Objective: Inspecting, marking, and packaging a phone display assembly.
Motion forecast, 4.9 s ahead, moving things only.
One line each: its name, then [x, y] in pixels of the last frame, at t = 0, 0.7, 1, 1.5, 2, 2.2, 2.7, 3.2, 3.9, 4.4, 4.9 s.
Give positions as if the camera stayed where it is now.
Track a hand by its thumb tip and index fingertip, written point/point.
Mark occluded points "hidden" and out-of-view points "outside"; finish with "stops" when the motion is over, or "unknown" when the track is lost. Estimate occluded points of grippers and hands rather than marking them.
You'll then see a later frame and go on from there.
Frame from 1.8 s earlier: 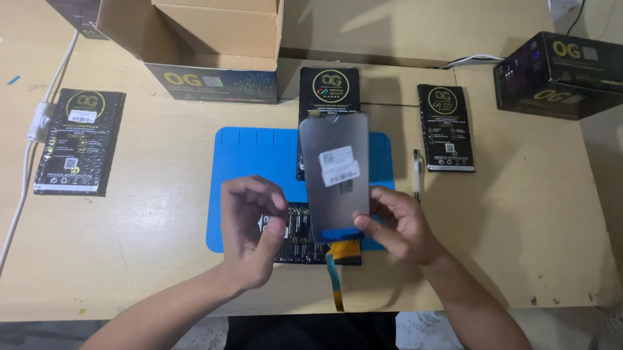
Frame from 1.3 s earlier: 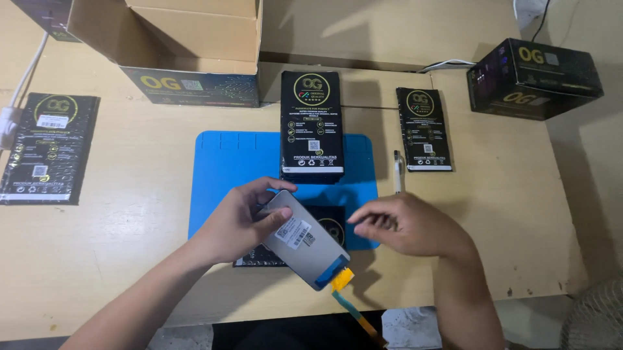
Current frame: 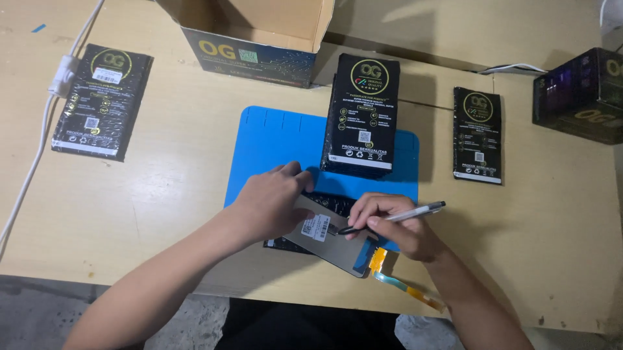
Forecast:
phone display with grey back and orange flex cable: [329, 236] [327, 240] [329, 240] [329, 240] [328, 238] [328, 239] [328, 239] [330, 238] [353, 253] [439, 195] [441, 152]
black OG bubble pouch: [317, 216] [317, 216] [317, 216] [317, 216] [317, 216] [317, 216] [317, 216] [317, 216] [317, 216] [334, 227] [328, 230]
ballpoint pen: [394, 217] [373, 208] [372, 206] [374, 204] [373, 205] [372, 205] [370, 207] [385, 208] [444, 224] stops
left hand: [307, 211]/[306, 188] [307, 217]/[305, 186] [308, 218]/[305, 187] [309, 219]/[307, 187] [310, 218]/[307, 187] [308, 218]/[307, 186] [308, 218]/[306, 186] [304, 248]/[312, 202] [344, 239]/[354, 215] [348, 293]/[358, 201] [354, 268]/[352, 186]
right hand: [364, 221]/[355, 232] [330, 207]/[347, 219] [330, 205]/[346, 218] [330, 205]/[346, 218] [330, 205]/[347, 217] [329, 205]/[346, 217] [329, 206]/[347, 218] [374, 217]/[392, 218] [350, 238]/[348, 211] [468, 177]/[475, 135] [475, 160]/[502, 135]

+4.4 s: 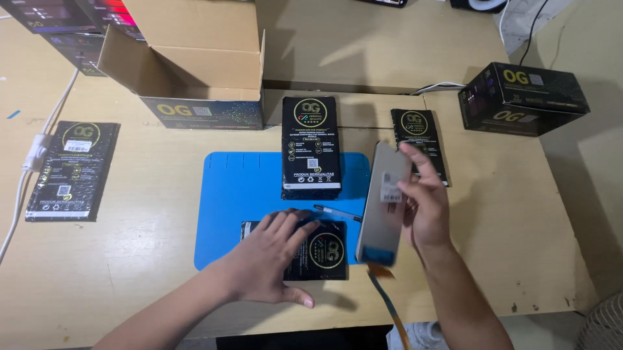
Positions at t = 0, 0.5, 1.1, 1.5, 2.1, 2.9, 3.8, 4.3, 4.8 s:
phone display with grey back and orange flex cable: [385, 204] [380, 167] [379, 168] [384, 172] [363, 183] hidden hidden hidden hidden
black OG bubble pouch: [300, 250] [293, 252] [284, 233] [285, 233] [286, 232] [430, 154] [425, 149] stops
black OG bubble pouch: [311, 143] [311, 143] [311, 143] [311, 143] [311, 143] [311, 143] [311, 143] [351, 170] [306, 234]
left hand: [317, 308]/[317, 222] [318, 283]/[308, 209] [316, 253]/[293, 186] [319, 256]/[288, 183] [318, 250]/[285, 182] [310, 247]/[289, 191] [311, 241]/[299, 196] [304, 246]/[278, 184] [319, 272]/[292, 188]
right hand: [402, 184]/[403, 148] [407, 169]/[426, 144] [405, 176]/[433, 149] [412, 179]/[444, 152] [377, 197]/[406, 168] [460, 122]/[469, 112] [338, 136]/[348, 122] [352, 197]/[365, 179] [354, 272]/[358, 227]

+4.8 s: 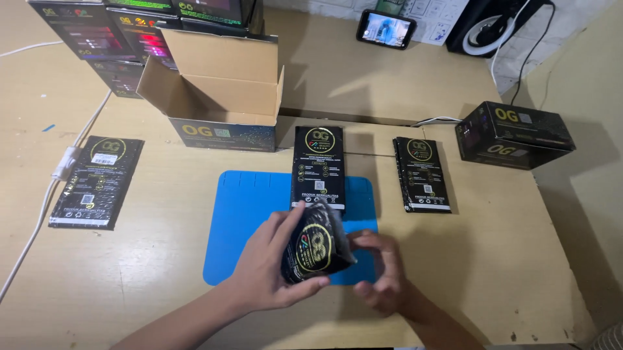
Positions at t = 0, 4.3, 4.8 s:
black OG bubble pouch: [313, 248] [310, 230] [316, 237]
right hand: [358, 285]/[363, 243] [347, 233]/[348, 242] [358, 243]/[349, 239]

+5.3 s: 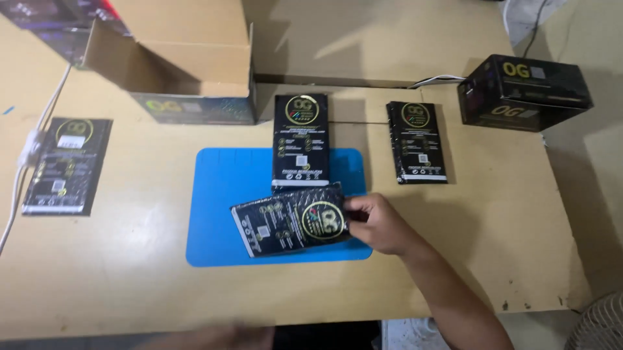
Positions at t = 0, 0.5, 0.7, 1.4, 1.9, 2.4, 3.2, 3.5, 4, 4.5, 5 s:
black OG bubble pouch: [290, 221] [287, 232] [284, 233] [279, 256] stops
black phone display with OG-printed film: hidden [343, 200] [377, 184] [307, 200] [288, 198] [286, 202] [277, 192] [280, 199] [283, 209] [281, 210] [276, 205]
left hand: [266, 312]/[285, 288] [303, 250]/[293, 193] [300, 257]/[288, 196] [248, 208]/[272, 226] [258, 208]/[265, 191] [267, 218]/[250, 230] [251, 215]/[252, 223] [250, 224]/[252, 223] [249, 237]/[243, 236] [245, 235]/[234, 237] [243, 225]/[242, 227]
right hand: [343, 224]/[329, 222] [365, 194]/[361, 200] [425, 159]/[413, 161] [358, 199]/[354, 185] [334, 215]/[344, 220] [331, 207]/[348, 210] [326, 258]/[340, 254] [343, 224]/[349, 220] [345, 227]/[349, 225] [344, 229]/[347, 228] [338, 234]/[338, 231]

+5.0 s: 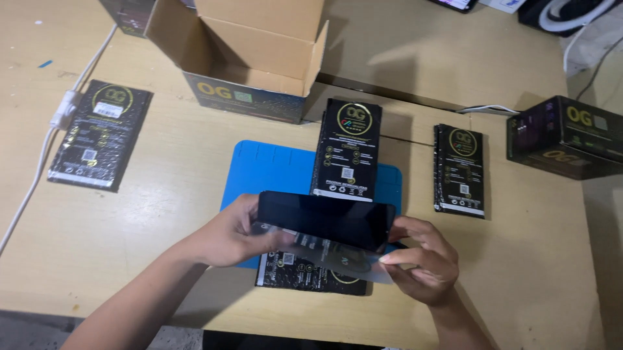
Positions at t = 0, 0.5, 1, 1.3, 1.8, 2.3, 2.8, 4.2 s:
black phone display with OG-printed film: [326, 220] [328, 222] [333, 216] [335, 225] [338, 244] [339, 245] [338, 244] [338, 219]
left hand: [295, 238]/[293, 239] [300, 236]/[305, 233] [304, 223]/[294, 214] [315, 234]/[324, 247] [308, 231]/[300, 254] [306, 205]/[331, 217] [300, 204]/[327, 218] [296, 205]/[316, 213]
right hand: [384, 260]/[384, 256] [374, 282]/[380, 271] [394, 238]/[400, 248] [399, 233]/[409, 251] [405, 228]/[408, 246] [402, 228]/[400, 244] [399, 247]/[402, 255] [406, 220]/[408, 234]

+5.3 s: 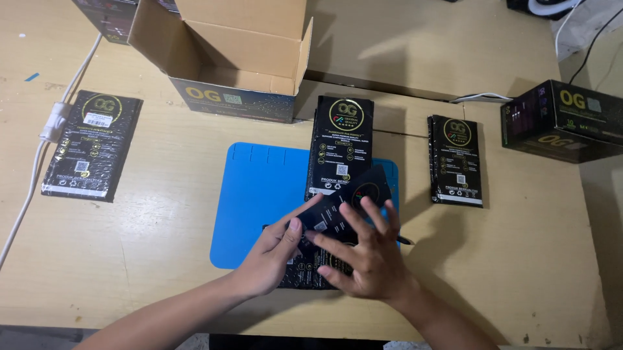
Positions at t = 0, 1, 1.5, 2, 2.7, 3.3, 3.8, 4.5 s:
black phone display with OG-printed film: [339, 210] [349, 208] [362, 222] [345, 240] [338, 276] [335, 276] [337, 285] [336, 225]
left hand: [298, 219]/[321, 195] [298, 222]/[325, 203] [331, 252]/[345, 252] [335, 259]/[342, 253] [326, 281]/[329, 284] [322, 281]/[329, 282] [331, 287]/[339, 287] [325, 247]/[317, 240]
right hand: [319, 270]/[310, 235] [374, 227]/[374, 199] [377, 224]/[378, 199] [364, 236]/[364, 201] [351, 259]/[349, 262] [358, 258]/[358, 263] [333, 273]/[345, 275] [385, 228]/[362, 212]

